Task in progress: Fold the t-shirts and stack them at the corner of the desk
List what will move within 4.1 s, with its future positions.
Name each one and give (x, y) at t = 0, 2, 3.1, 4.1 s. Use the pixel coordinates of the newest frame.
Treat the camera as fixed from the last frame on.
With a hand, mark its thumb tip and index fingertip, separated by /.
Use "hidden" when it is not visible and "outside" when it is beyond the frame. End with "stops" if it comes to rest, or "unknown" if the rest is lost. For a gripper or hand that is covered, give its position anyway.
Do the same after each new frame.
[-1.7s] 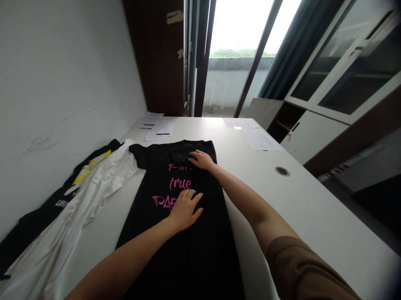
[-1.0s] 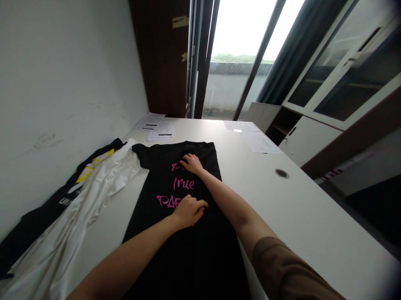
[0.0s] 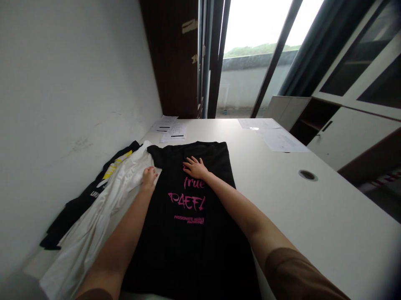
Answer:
black t-shirt with pink lettering: (191, 198) (200, 199) (209, 195) (208, 198)
left hand: (155, 168)/(156, 167) (185, 210)/(187, 191) (208, 263)/(208, 256) (218, 268)/(224, 252)
right hand: (184, 170)/(183, 163) (209, 152)/(209, 153) (218, 129)/(214, 132) (226, 151)/(230, 146)

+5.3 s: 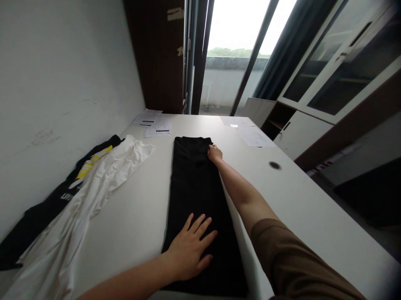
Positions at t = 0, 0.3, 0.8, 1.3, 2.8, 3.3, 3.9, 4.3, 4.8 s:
left hand: (214, 260)/(219, 233) (211, 259)/(220, 234) (209, 259)/(219, 234) (212, 260)/(219, 235) (207, 253)/(215, 229) (178, 197)/(179, 187) (178, 185)/(179, 178) stops
right hand: (208, 150)/(208, 147) (209, 151)/(210, 147) (211, 153)/(211, 147) (199, 149)/(202, 144) (200, 156)/(198, 153) (226, 221)/(217, 213) (160, 277)/(159, 262) (157, 275)/(155, 270) (152, 299)/(155, 297)

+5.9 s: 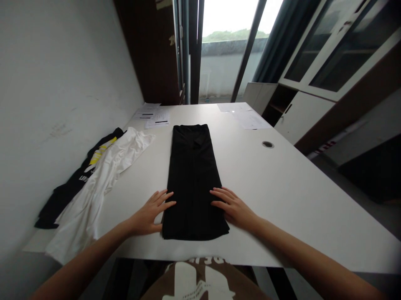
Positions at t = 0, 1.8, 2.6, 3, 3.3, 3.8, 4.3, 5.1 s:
black t-shirt with pink lettering: (193, 173) (197, 177) (195, 161) stops
left hand: (164, 223)/(177, 204) (175, 151)/(184, 160) (179, 133)/(182, 138) (179, 139)/(178, 139) (192, 145)/(189, 138) (193, 148)/(193, 143) (188, 148)/(184, 142) (194, 179)/(195, 166)
right hand: (228, 211)/(212, 204) (215, 151)/(211, 158) (205, 135)/(207, 135) (207, 139)/(208, 138) (212, 135)/(212, 134) (195, 147)/(196, 142) (201, 146)/(205, 140) (194, 166)/(194, 158)

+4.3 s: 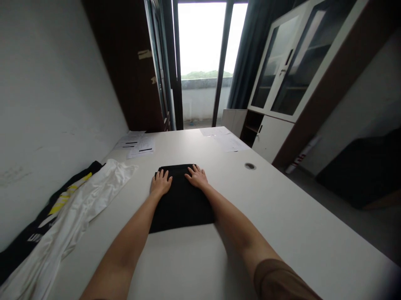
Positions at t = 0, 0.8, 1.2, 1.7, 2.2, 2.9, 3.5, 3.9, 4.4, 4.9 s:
left hand: (172, 178)/(168, 171) (179, 217)/(180, 200) (176, 221)/(177, 202) (186, 191)/(186, 184) (168, 177)/(166, 171) (164, 195)/(163, 185) (160, 191)/(163, 185) (178, 208)/(178, 193) (176, 212)/(177, 198) (180, 219)/(182, 201)
right hand: (186, 174)/(189, 167) (179, 201)/(178, 190) (186, 211)/(187, 193) (184, 215)/(184, 197) (186, 216)/(185, 198) (181, 181)/(180, 173) (197, 182)/(196, 174) (189, 205)/(184, 191) (184, 210)/(179, 196) (185, 210)/(180, 196)

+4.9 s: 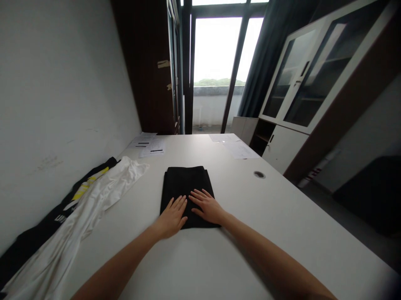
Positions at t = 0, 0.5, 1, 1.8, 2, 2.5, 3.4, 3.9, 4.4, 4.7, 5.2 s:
black t-shirt with pink lettering: (187, 195) (187, 195) (187, 195) (187, 195) (187, 195) (187, 196) (212, 189) (262, 181) (262, 181) (262, 182) (268, 182)
white t-shirt: (93, 208) (93, 208) (93, 208) (93, 208) (93, 208) (93, 208) (93, 208) (93, 208) (93, 208) (93, 208) (87, 223)
left hand: (187, 217)/(190, 201) (187, 216)/(191, 201) (182, 200)/(182, 191) (177, 180)/(173, 174) (169, 184)/(166, 177) (168, 184)/(165, 177) (166, 183)/(163, 176) (170, 184)/(167, 177) (171, 186)/(170, 179) (171, 186)/(171, 180) (138, 191)/(137, 184)
right hand: (193, 210)/(188, 196) (195, 203)/(193, 191) (201, 191)/(200, 183) (200, 186)/(200, 179) (202, 185)/(202, 179) (199, 192)/(202, 186) (232, 180)/(226, 178) (281, 183)/(279, 177) (294, 193)/(296, 192) (280, 181)/(284, 180) (253, 185)/(255, 181)

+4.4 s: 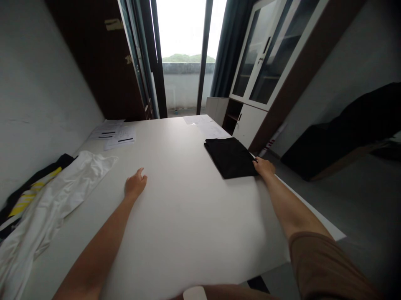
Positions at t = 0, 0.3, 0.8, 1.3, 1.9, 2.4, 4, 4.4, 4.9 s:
white t-shirt: (53, 204) (53, 204) (31, 240) (56, 225) (150, 212) (149, 218) (151, 198) (147, 200) (153, 204)
left hand: (145, 176)/(143, 169) (144, 176)/(144, 170) (105, 188)/(103, 181) (119, 184)/(117, 185) (153, 174)/(152, 168) (158, 189)/(159, 179) (108, 180)/(111, 180) (127, 177)/(130, 179) unknown
right hand: (254, 162)/(256, 161) (244, 154)/(247, 153) (222, 161)/(225, 157) (192, 169)/(191, 165) (186, 159)/(186, 158) (174, 161)/(174, 161) (204, 149)/(204, 152) (170, 167)/(170, 166) (169, 178)/(171, 180)

